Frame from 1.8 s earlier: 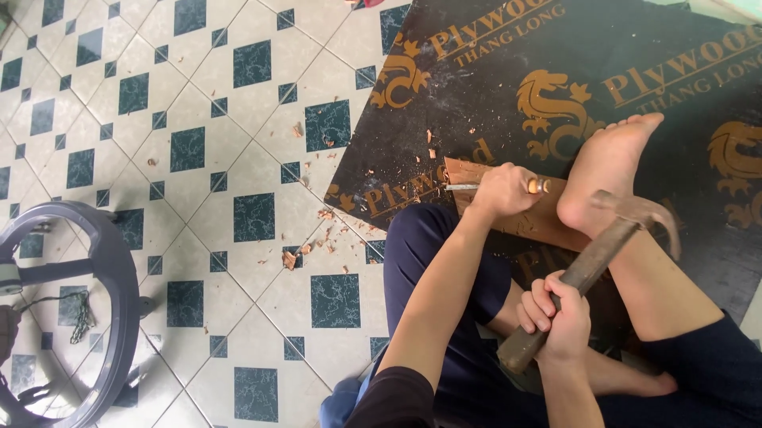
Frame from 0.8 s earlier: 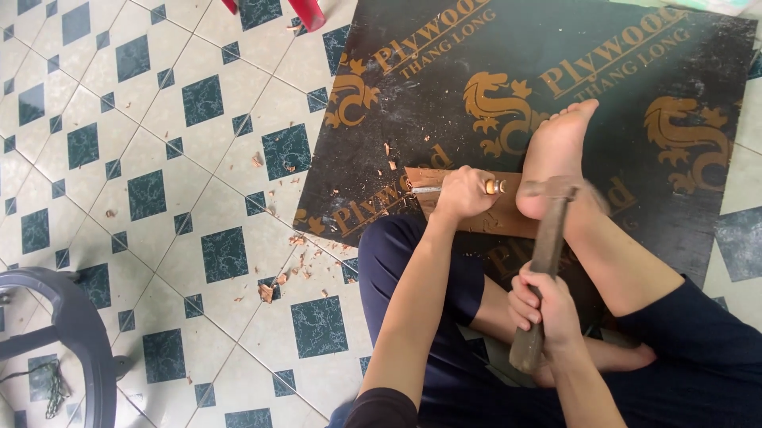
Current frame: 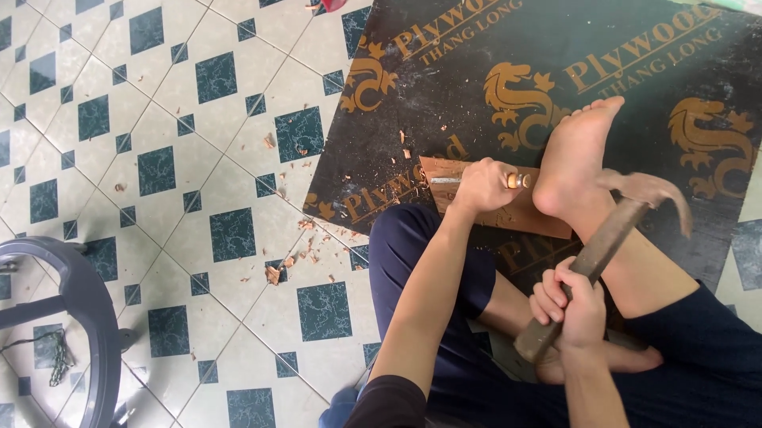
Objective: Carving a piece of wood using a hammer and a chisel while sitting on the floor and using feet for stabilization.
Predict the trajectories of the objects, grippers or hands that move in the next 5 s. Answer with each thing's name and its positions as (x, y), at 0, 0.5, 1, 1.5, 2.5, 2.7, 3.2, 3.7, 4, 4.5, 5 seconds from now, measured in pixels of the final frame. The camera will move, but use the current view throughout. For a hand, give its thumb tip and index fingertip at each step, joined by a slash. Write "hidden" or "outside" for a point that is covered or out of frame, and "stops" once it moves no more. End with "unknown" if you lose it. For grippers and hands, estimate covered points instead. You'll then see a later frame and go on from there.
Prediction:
claw hammer with wooden handle: (594, 258) (550, 258) (560, 254) (558, 253) (556, 254) (571, 258) (555, 257) (554, 253) (562, 257) (548, 254) (556, 257)
right hand: (559, 273)/(561, 273) (535, 276)/(532, 275) (538, 274)/(537, 279) (540, 269)/(541, 272) (535, 267)/(536, 276) (545, 258)/(543, 274) (539, 270)/(540, 279) (534, 270)/(533, 273) (547, 273)/(546, 275) (534, 270)/(533, 273) (539, 272)/(539, 275)

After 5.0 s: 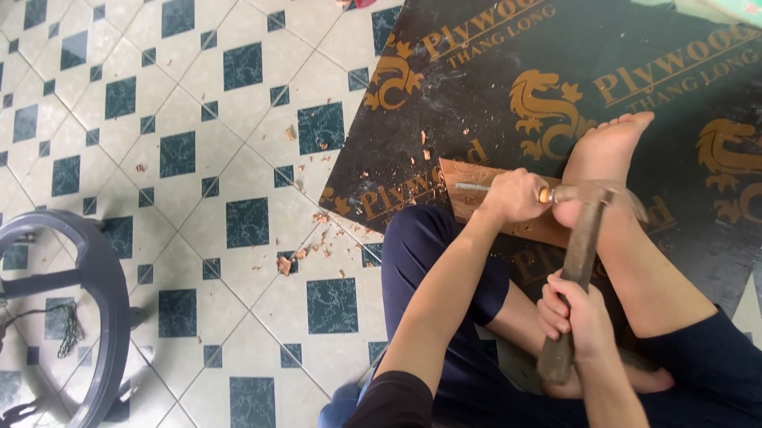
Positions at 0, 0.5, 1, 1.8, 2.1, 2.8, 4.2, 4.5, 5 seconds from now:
claw hammer with wooden handle: (577, 264) (576, 263) (573, 268) (609, 274) (594, 276) (592, 275) (590, 282) (598, 286) (598, 287)
chisel with wooden handle: (506, 191) (502, 183) (507, 189) (525, 194) (525, 194) (506, 194) (512, 201) (520, 203) (529, 204)
left hand: (545, 197)/(535, 201) (530, 191)/(530, 191) (545, 197)/(537, 197) (558, 204)/(556, 204) (554, 202)/(552, 203) (546, 198)/(535, 198) (552, 203)/(537, 207) (559, 210)/(551, 210) (564, 212)/(560, 212)
right hand: (558, 278)/(559, 281) (553, 275)/(554, 280) (550, 283)/(549, 286) (574, 285)/(575, 288) (570, 287)/(572, 291) (561, 278)/(570, 297) (563, 288)/(565, 299) (569, 292)/(570, 295) (570, 296)/(571, 300)

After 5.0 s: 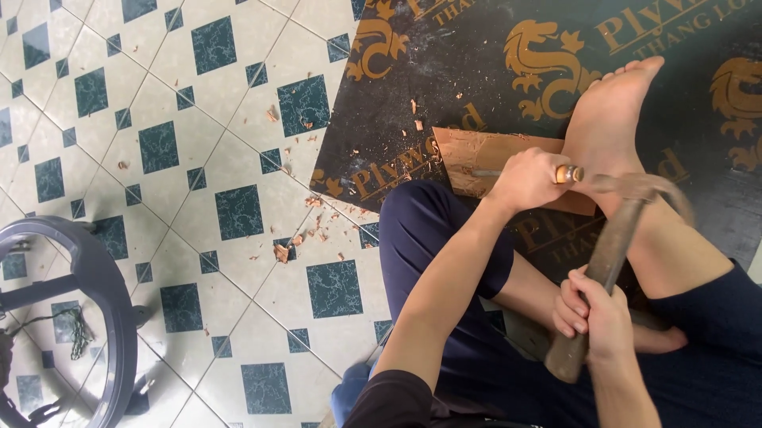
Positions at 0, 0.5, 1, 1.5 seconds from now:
claw hammer with wooden handle: (604, 262) (620, 263) (603, 261) (598, 262)
left hand: (566, 180)/(562, 180) (565, 183)/(558, 183) (563, 185)/(553, 190) (558, 192)/(550, 197)
right hand: (574, 273)/(575, 277) (590, 270)/(591, 276) (579, 267)/(578, 271) (570, 275)/(570, 279)

